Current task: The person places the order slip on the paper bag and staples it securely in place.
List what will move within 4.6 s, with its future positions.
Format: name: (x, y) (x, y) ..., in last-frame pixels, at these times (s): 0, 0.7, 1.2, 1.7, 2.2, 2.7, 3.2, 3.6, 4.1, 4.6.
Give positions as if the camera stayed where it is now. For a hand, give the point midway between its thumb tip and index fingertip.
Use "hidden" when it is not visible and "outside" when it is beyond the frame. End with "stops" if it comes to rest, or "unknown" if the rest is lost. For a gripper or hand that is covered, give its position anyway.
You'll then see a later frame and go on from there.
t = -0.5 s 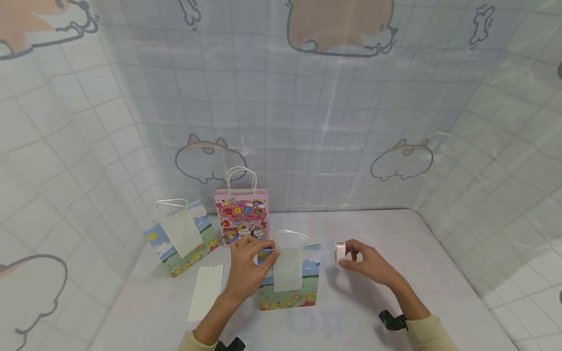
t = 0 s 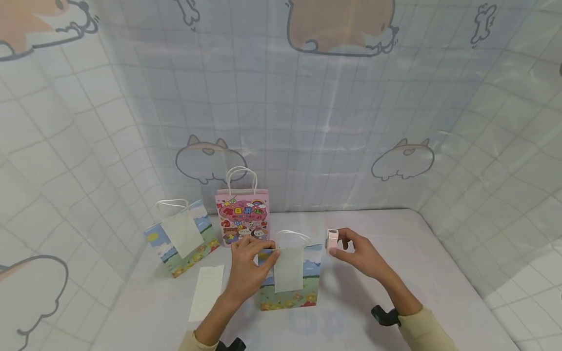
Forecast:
small pink stapler: (332, 241) (318, 224) (306, 221) (295, 225) (291, 232) (291, 237) (287, 240) (289, 243) stops
right hand: (325, 247) (310, 230) (298, 227) (288, 231) (283, 238) (281, 243) (278, 246) (279, 249) stops

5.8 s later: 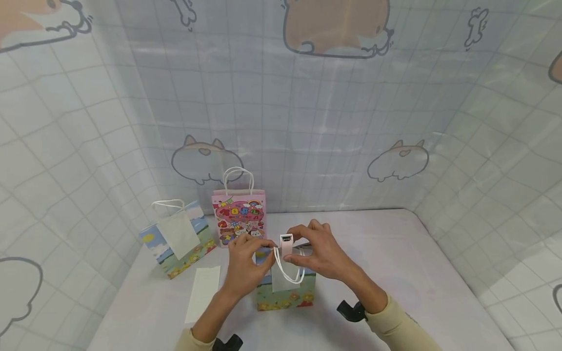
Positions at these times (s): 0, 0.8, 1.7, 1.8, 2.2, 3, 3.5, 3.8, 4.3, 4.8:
left hand: (268, 253) (276, 256) (276, 258) (276, 258) (276, 259) stops
right hand: (277, 252) (277, 252) (279, 257) (279, 259) (280, 261) (280, 265) stops

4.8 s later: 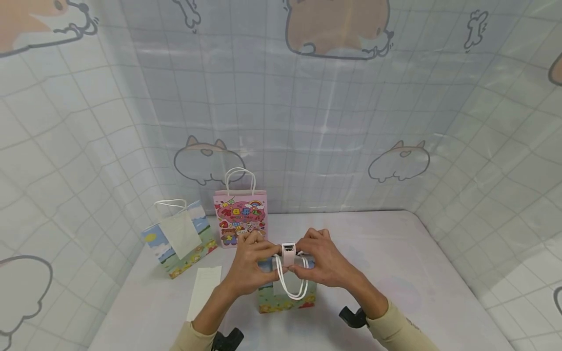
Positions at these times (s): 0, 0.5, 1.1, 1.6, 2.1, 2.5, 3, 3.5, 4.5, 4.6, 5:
small pink stapler: (289, 253) (288, 254) (289, 253) (289, 251) (288, 255) (292, 252) (302, 241) (321, 233) (350, 267) (351, 269) (354, 274)
landscape-print paper bag with white slip: (287, 283) (287, 283) (287, 283) (287, 282) (288, 283) (289, 281) (290, 281) (288, 278) (289, 277) (290, 275) (297, 267)
left hand: (278, 263) (278, 261) (278, 261) (278, 259) (272, 260) (268, 263) (265, 263) (259, 268) (255, 278) (256, 277) (262, 269)
right hand: (283, 268) (282, 266) (283, 266) (283, 264) (282, 266) (283, 263) (290, 250) (308, 243) (344, 280) (345, 283) (349, 287)

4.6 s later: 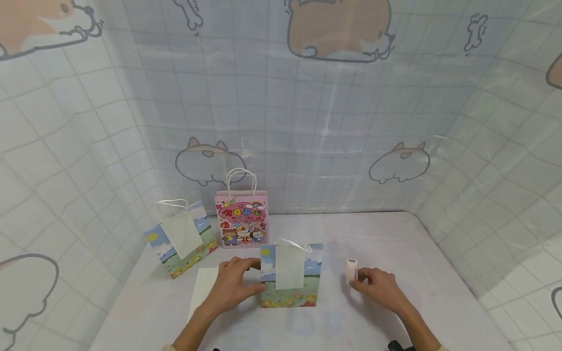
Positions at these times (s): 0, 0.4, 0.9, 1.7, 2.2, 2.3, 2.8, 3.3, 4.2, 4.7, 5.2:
small pink stapler: (351, 270) (354, 275) (358, 279) (362, 283) (364, 283) (365, 283) (366, 283) (368, 282) stops
landscape-print paper bag with white slip: (291, 275) (297, 267) (304, 259) (313, 247) (313, 238) (313, 236) (316, 232) (319, 229) stops
left hand: (256, 277) (263, 270) (270, 262) (282, 250) (283, 240) (283, 239) (287, 231) (289, 227) (289, 224) (283, 234) (265, 255)
right hand: (345, 283) (349, 288) (354, 290) (363, 289) (366, 288) (366, 288) (368, 287) (371, 287) (371, 286) (372, 276) (361, 249)

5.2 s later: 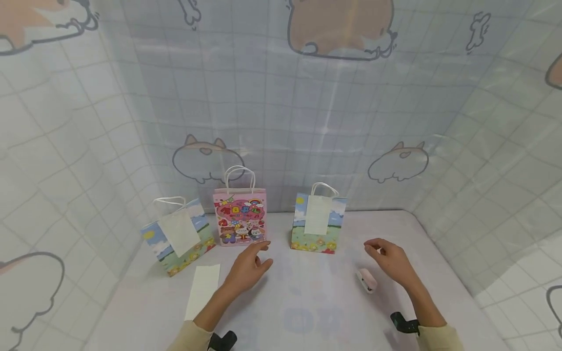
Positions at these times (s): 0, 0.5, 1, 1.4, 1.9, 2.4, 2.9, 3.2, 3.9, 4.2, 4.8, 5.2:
pink cartoon paper bag: (241, 216) (241, 216) (241, 216) (241, 216) (241, 216) (241, 216) (241, 217) (240, 220) (241, 220) (244, 224) (254, 236) (265, 246)
white paper order slip: (202, 292) (202, 292) (202, 292) (202, 292) (206, 298) (210, 297) (211, 300) (213, 306) (216, 312) (218, 309) (228, 303) (246, 295)
left hand: (263, 253) (228, 270) (200, 279) (186, 284) (191, 277) (198, 277) (196, 280) (194, 283) (199, 285) (204, 283) (218, 280) (230, 279)
right hand: (360, 248) (331, 230) (301, 223) (282, 219) (267, 210) (264, 204) (254, 205) (253, 208) (254, 211) (258, 214) (270, 227) (283, 237)

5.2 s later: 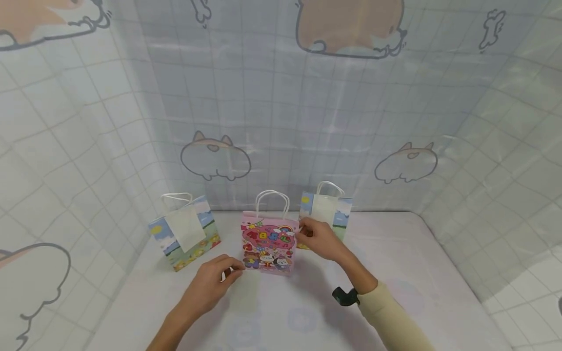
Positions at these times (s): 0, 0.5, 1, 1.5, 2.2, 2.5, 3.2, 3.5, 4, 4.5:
pink cartoon paper bag: (269, 244) (281, 255) (285, 265) stops
white paper order slip: (246, 291) (267, 279) (280, 270) (284, 263) stops
left hand: (234, 275) (249, 271) (265, 260) (271, 251) (275, 248) stops
right hand: (287, 236) (301, 247) (306, 254) (304, 257) (295, 248) (291, 245) (290, 245) (290, 245) (290, 245) (296, 245)

